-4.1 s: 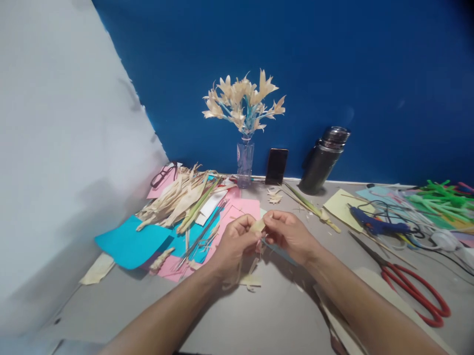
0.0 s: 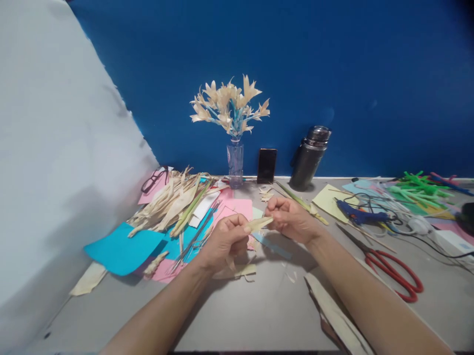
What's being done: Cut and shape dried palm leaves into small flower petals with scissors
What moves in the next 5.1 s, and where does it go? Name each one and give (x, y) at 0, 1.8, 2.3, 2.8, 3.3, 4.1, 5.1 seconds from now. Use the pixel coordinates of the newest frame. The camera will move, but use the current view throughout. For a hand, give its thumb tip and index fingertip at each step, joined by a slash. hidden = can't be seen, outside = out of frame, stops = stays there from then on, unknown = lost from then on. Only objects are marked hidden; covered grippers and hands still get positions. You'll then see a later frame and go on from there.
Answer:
dried palm leaf strip: (256, 226) (234, 207) (248, 213) (252, 225) (255, 212) (256, 222) (263, 222)
black-handled scissors: hidden (267, 201) (269, 204) (263, 211) (269, 208) (276, 203) (290, 198)
left hand: (252, 226)/(242, 232) (235, 195)/(232, 205) (244, 200)/(239, 213) (242, 201)/(239, 211) (254, 207)/(250, 212) (252, 225)/(244, 225) (237, 215)/(239, 221)
right hand: (273, 215)/(272, 209) (273, 204)/(262, 213) (259, 210)/(259, 211) (252, 223)/(257, 219) (255, 220)/(263, 213) (265, 217)/(268, 211) (278, 215)/(281, 209)

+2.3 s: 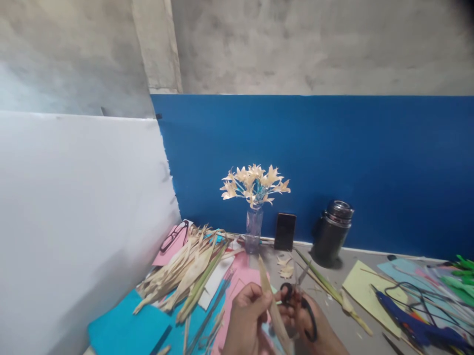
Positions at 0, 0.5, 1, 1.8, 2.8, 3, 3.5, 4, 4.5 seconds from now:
dried palm leaf strip: (273, 308) (279, 333) (283, 314) (284, 330) (294, 335) (291, 336) (292, 343) (289, 333) (254, 334)
black-handled scissors: (296, 297) (292, 310) (299, 310) (307, 303) (324, 299) (319, 299) (318, 305) (314, 304) (291, 307)
left hand: (270, 292)/(262, 305) (268, 293)/(263, 305) (283, 309)/(276, 310) (281, 339)/(270, 330) (265, 327)/(266, 327) (272, 324)/(279, 320) (280, 340)/(270, 346) (281, 331)/(275, 333) (266, 298)/(270, 310)
right hand: (286, 306)/(284, 302) (279, 328)/(284, 319) (283, 327)/(292, 314) (295, 325)/(298, 311) (312, 326)/(313, 311) (310, 327)/(311, 313) (307, 335)/(307, 319) (303, 327)/(304, 312) (280, 325)/(282, 318)

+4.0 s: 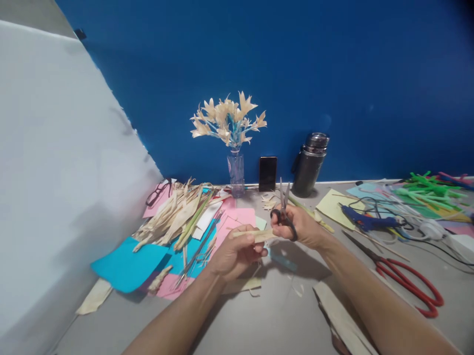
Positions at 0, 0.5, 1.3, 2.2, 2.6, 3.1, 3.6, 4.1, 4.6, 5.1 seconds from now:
dried palm leaf strip: (261, 236) (234, 242) (247, 231) (241, 243) (239, 241) (236, 243) (239, 246) (244, 235) (251, 235) (251, 234)
black-handled scissors: (284, 214) (265, 220) (290, 238) (288, 252) (285, 249) (283, 250) (280, 248) (264, 230) (259, 231) (258, 231)
left hand: (253, 233)/(250, 237) (242, 217)/(247, 227) (238, 234)/(235, 245) (233, 242)/(223, 257) (233, 240)/(223, 254) (231, 241)/(215, 254) (229, 244)/(219, 259) (248, 217)/(243, 220) (251, 218)/(248, 209) (252, 222)/(249, 212)
right hand: (273, 230)/(276, 222) (255, 232)/(258, 230) (311, 259)/(286, 259) (301, 279)/(291, 270) (297, 276)/(292, 268) (292, 274)/(293, 270) (285, 266)/(292, 264) (266, 239)/(260, 247) (260, 243)/(260, 255) (255, 243)/(257, 255)

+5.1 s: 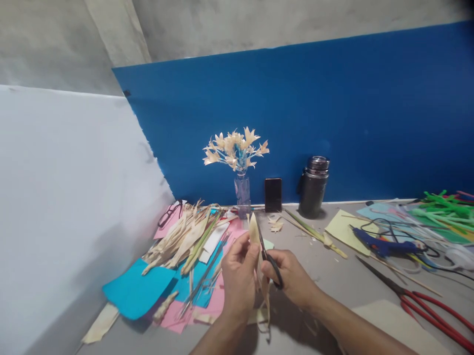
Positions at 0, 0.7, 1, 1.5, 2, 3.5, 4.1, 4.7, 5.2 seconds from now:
dried palm leaf strip: (258, 256) (254, 263) (252, 266) (249, 266) (246, 272) hidden hidden (242, 295) (242, 295)
black-handled scissors: (264, 253) (267, 251) (273, 255) (282, 260) (282, 260) (279, 237) (278, 250) (275, 240) (261, 257)
small palm leaf petal: hidden hidden hidden hidden hidden (268, 248) (268, 261) (256, 238) (246, 232)
right hand: (262, 265)/(265, 280) (261, 260)/(268, 279) (271, 272)/(277, 278) (279, 281)/(295, 276) (279, 281)/(302, 275) (272, 253)/(273, 247) (276, 270)/(274, 260) (267, 245)/(266, 255) (255, 270)/(261, 285)

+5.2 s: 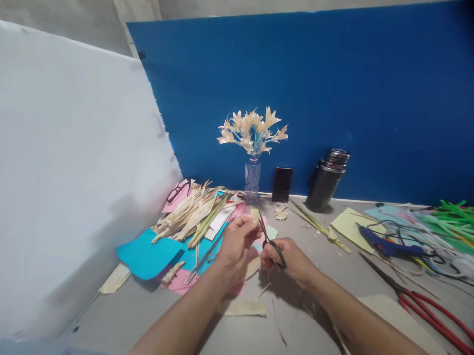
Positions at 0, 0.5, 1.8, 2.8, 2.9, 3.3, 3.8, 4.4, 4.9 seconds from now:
black-handled scissors: (267, 240) (268, 240) (267, 243) (271, 239) (273, 236) (273, 249) (274, 255) (275, 259) (277, 240)
small palm leaf petal: (256, 214) (256, 214) (255, 217) (254, 219) (257, 224) (251, 224) (248, 230) (249, 235) (254, 234)
left hand: (260, 222)/(254, 228) (260, 221)/(256, 228) (260, 223)/(256, 228) (257, 225)/(252, 228) (257, 226)/(252, 227) (250, 226)/(244, 226) (249, 233)/(245, 231) (248, 237)/(244, 235) (256, 236)/(250, 235)
right hand: (262, 250)/(265, 264) (262, 248)/(266, 267) (259, 249)/(268, 270) (266, 246)/(272, 265) (270, 242)/(271, 260) (273, 262)/(278, 275) (272, 271)/(285, 281) (273, 279)/(289, 286) (270, 256)/(276, 262)

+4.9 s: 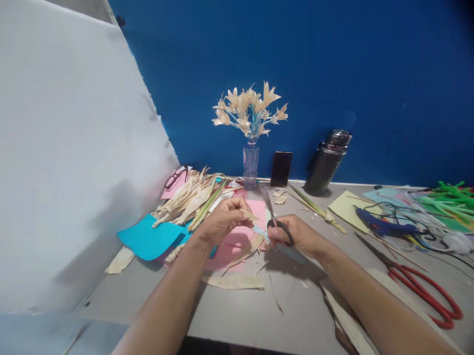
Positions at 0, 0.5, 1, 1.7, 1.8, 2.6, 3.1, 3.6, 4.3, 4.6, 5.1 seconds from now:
black-handled scissors: (274, 221) (286, 208) (282, 210) (270, 218) (266, 220) (264, 226) (276, 213) (287, 206) (289, 209) (292, 205) (290, 204)
small palm leaf petal: (250, 216) (267, 217) (266, 218) (260, 204) (256, 203) (253, 203) (261, 208) (274, 228) (276, 232) (275, 222) (277, 228)
left hand: (252, 218)/(247, 217) (261, 208)/(260, 216) (272, 217)/(264, 219) (261, 211)/(259, 215) (261, 211)/(258, 214) (259, 207)/(255, 212) (263, 214)/(259, 217) (277, 229)/(270, 228) (278, 230)/(272, 232) (275, 227)/(270, 230) (275, 226)/(269, 228)
right hand: (267, 236)/(273, 241) (267, 222)/(273, 217) (265, 221)/(271, 216) (262, 222)/(263, 235) (260, 225)/(263, 241) (254, 231)/(263, 248) (262, 222)/(269, 229) (272, 221)/(274, 218) (276, 225)/(276, 222) (283, 218)/(277, 217) (280, 217)/(277, 214)

